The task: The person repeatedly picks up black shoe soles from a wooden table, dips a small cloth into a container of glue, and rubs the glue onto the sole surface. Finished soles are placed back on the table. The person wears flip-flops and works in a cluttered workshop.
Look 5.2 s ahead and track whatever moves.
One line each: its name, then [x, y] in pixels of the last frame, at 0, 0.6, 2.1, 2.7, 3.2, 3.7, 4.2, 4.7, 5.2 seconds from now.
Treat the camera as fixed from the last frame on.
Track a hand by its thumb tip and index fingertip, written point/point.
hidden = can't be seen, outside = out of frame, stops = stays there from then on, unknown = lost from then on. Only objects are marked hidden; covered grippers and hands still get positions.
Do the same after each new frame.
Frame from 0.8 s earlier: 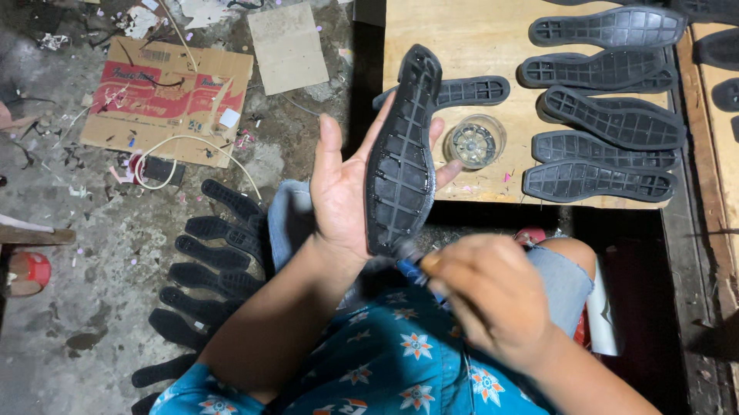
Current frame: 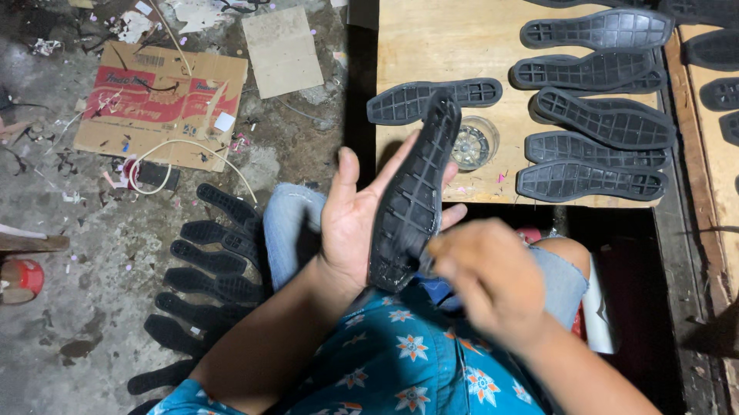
black rubber shoe sole: [413, 194] [397, 228] [375, 252] [383, 240] [392, 231] [393, 198] [385, 172] [376, 164] [402, 92]
small gray glue cloth: [425, 254] [481, 195] [483, 192] [451, 204] [433, 232] [425, 226] [374, 285] [510, 236] [522, 268]
left hand: [339, 152]/[427, 133] [292, 181]/[413, 168] [352, 220]/[403, 196] [341, 197]/[416, 186] [332, 180]/[425, 177] [329, 148]/[421, 136] [329, 127]/[398, 110] [328, 154]/[373, 136] [382, 93]/[380, 68]
right hand: [442, 260]/[442, 248] [528, 214]/[521, 197] [513, 212]/[509, 199] [475, 225]/[472, 210] [456, 243]/[456, 232] [452, 252]/[451, 234] [414, 308]/[397, 288] [544, 238]/[532, 230] [554, 271]/[538, 263]

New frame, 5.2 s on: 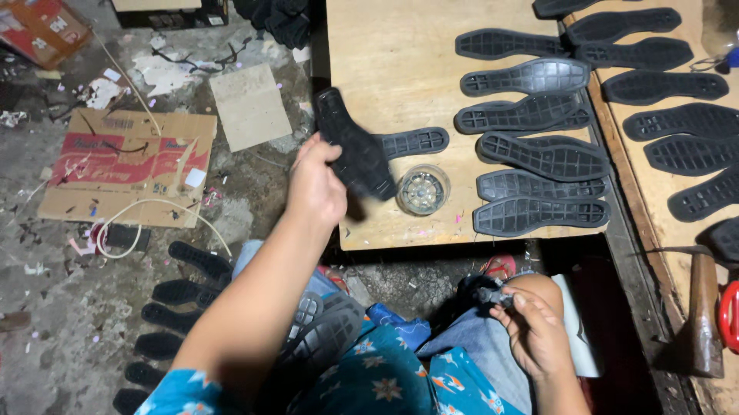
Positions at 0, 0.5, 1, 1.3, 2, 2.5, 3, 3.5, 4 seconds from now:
black rubber shoe sole: [354, 146] [382, 106] [389, 112] stops
small gray glue cloth: [493, 299] [488, 300] [486, 288] [495, 280] [455, 242] [425, 193] [441, 184] [425, 240] [385, 264]
black rubber shoe sole: hidden hidden hidden hidden [267, 392] [248, 376] [187, 344] [322, 314] [352, 322]
left hand: [336, 148]/[332, 126] [386, 108]/[377, 106] [373, 150]/[377, 141] [341, 332]/[324, 278] outside/[249, 363] [233, 411]/[229, 346] [128, 311]/[203, 282] [292, 321]/[343, 251] [326, 350]/[367, 257]
right hand: [522, 299]/[507, 292] [516, 300]/[500, 294] [514, 289]/[495, 284] [521, 278]/[501, 274] [474, 252]/[470, 238] [435, 199]/[430, 186] [450, 194]/[452, 176] [456, 254]/[447, 238] [410, 285]/[408, 271]

